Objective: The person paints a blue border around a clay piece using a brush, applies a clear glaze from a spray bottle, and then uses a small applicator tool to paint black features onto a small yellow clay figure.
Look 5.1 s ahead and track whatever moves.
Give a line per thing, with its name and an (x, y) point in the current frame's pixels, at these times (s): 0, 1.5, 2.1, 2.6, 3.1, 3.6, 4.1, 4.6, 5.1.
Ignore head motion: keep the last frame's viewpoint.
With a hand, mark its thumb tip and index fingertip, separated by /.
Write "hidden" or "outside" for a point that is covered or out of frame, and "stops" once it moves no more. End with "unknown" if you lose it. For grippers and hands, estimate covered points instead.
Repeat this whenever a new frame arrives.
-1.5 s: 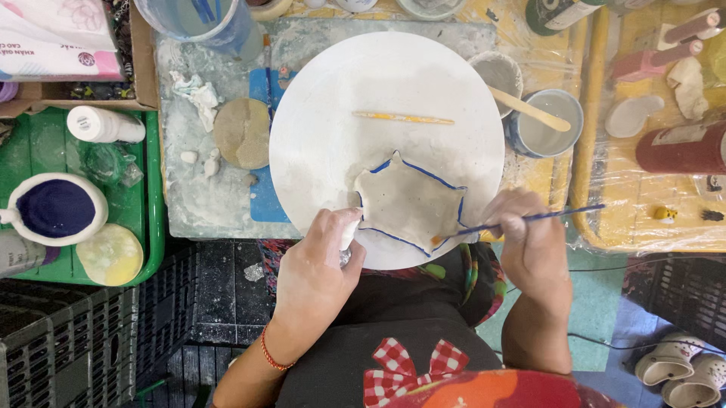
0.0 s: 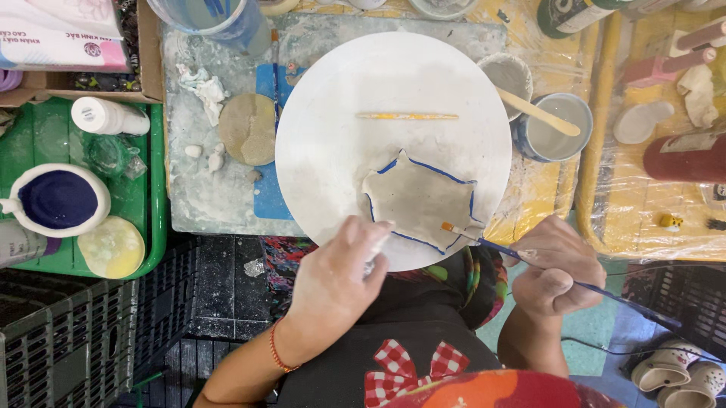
blue-handled paintbrush: (561, 274) (559, 257) (563, 257) (563, 259) (563, 260) (497, 230) (578, 263) (591, 265) (548, 251)
small clear spray bottle: (372, 252) (378, 251) (390, 212) (379, 206) (367, 206) (380, 206) (394, 208) (408, 210) (316, 217)
left hand: (383, 257)/(385, 229) (388, 252)/(396, 225) (393, 216)/(403, 187) (380, 209)/(392, 180) (372, 204)/(378, 170) (382, 216)/(393, 182) (401, 218)/(412, 190) (410, 216)/(421, 189) (351, 211)/(324, 176)
right hand: (559, 278)/(546, 248) (575, 268)/(559, 246) (586, 271)/(570, 248) (583, 270)/(566, 249) (579, 272)/(563, 249) (502, 223)/(488, 219) (600, 266)/(570, 250) (620, 272)/(587, 255) (549, 246)/(532, 229)

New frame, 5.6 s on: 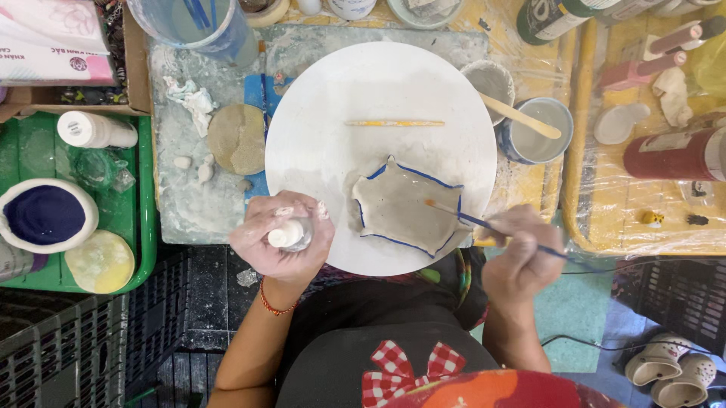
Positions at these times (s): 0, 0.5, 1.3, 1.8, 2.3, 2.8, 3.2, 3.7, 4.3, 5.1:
blue-handled paintbrush: (508, 235) (481, 261) (452, 275) (463, 242) (468, 234) (486, 240) (497, 234) (526, 291) (517, 307) (506, 307)
small clear spray bottle: (292, 233) (285, 214) (281, 207) stops
clay dish with blue rim: (408, 206) (408, 206) (378, 212) (381, 210) (381, 209) (384, 210) (385, 210) (387, 209) stops
left hand: (328, 211)/(274, 215) (321, 203)/(232, 223) (416, 264)/(371, 239) (413, 260)/(373, 238) stops
right hand: (526, 234)/(505, 225) (478, 263)/(483, 244) (446, 282)/(450, 263) (472, 239)/(457, 243) (470, 231)/(456, 235) (484, 238)/(474, 236) (500, 233)/(486, 230) (520, 293)/(505, 270) (522, 308)/(508, 286) (507, 297)/(501, 282)

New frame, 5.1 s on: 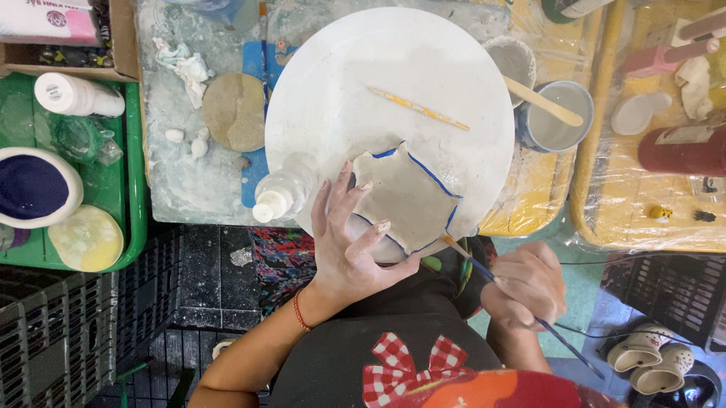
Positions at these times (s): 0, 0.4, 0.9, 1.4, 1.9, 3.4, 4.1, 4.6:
blue-handled paintbrush: (522, 305) (523, 306) (526, 312) (514, 300) (512, 247) (479, 126) stops
small clear spray bottle: (282, 190) (282, 190) (282, 190) (282, 190) (282, 190) (545, 258) (577, 208) (577, 208)
left hand: (417, 248)/(383, 223) (418, 248)/(384, 223) (418, 247)/(386, 222) (418, 248)/(386, 222) (426, 259)/(379, 230) (448, 281)/(475, 232) (366, 236)/(367, 139) (387, 248)/(371, 150)
right hand: (518, 292)/(509, 276) (533, 314)/(509, 282) (530, 306)/(518, 281) (509, 292)/(499, 272) (531, 249)/(505, 233) (513, 267)/(548, 229) (553, 239)/(639, 239) (391, 241)/(443, 183)

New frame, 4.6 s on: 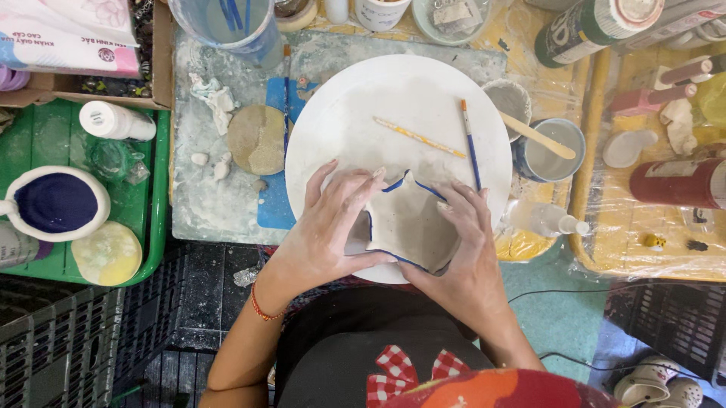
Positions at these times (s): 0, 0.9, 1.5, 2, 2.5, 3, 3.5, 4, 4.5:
clay dish with blue rim: (408, 223) (426, 230) (428, 241) (428, 236) (409, 212) (422, 219) (436, 241) (383, 180) (419, 211)
left hand: (394, 264)/(382, 174) (413, 251)/(417, 241) (415, 257)/(420, 251) (393, 232)/(407, 234) (378, 234)/(400, 210) (384, 235)/(399, 218) (389, 259)/(408, 229) (350, 210)/(343, 174) (380, 235)/(383, 196)
right hand: (397, 259)/(445, 204) (431, 258)/(505, 198) (439, 249)/(458, 223) (509, 218)/(492, 185) (440, 246)/(460, 230) (544, 243)/(508, 235) (487, 264)/(480, 228) (502, 233)/(505, 188) (451, 226)/(477, 174)

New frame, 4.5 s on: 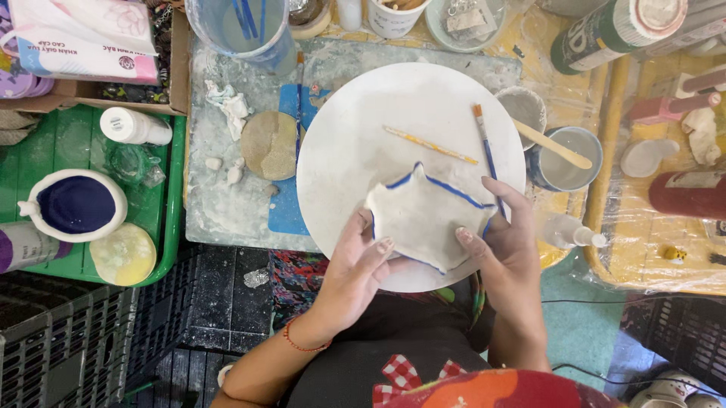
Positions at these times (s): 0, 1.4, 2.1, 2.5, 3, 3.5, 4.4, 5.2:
blue-handled paintbrush: (489, 159) (489, 159) (489, 159) (489, 159) (495, 134) outside hidden hidden
clay dish with blue rim: (429, 219) (414, 214) stops
left hand: (388, 241)/(392, 201) (353, 233)/(335, 177) (409, 202)/(397, 200) (325, 162)/(314, 162) (297, 159)/(309, 148) (313, 161)/(309, 155) (356, 166)/(338, 164) (285, 203)/(264, 206)
right hand: (460, 234)/(489, 182) (480, 202)/(532, 149) (476, 218)/(459, 207) (508, 195)/(519, 188) (502, 161)/(521, 157) outside (608, 199)/outside (388, 207)/(387, 156)

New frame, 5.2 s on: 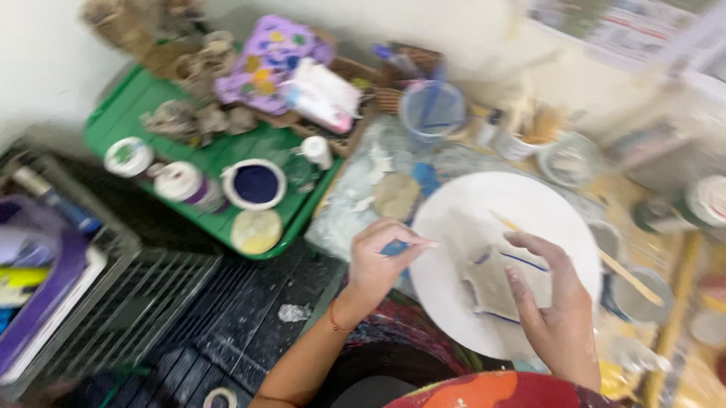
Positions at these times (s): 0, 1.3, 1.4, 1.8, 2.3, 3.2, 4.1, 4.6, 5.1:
left hand: (429, 247)/(415, 243) (409, 258)/(402, 245) (401, 251)/(403, 233) (507, 278)/(519, 270) outside outside outside outside outside
right hand: (508, 273)/(522, 238) (423, 271)/(423, 228) (428, 267)/(431, 225) (567, 291)/(588, 253) outside outside outside outside outside

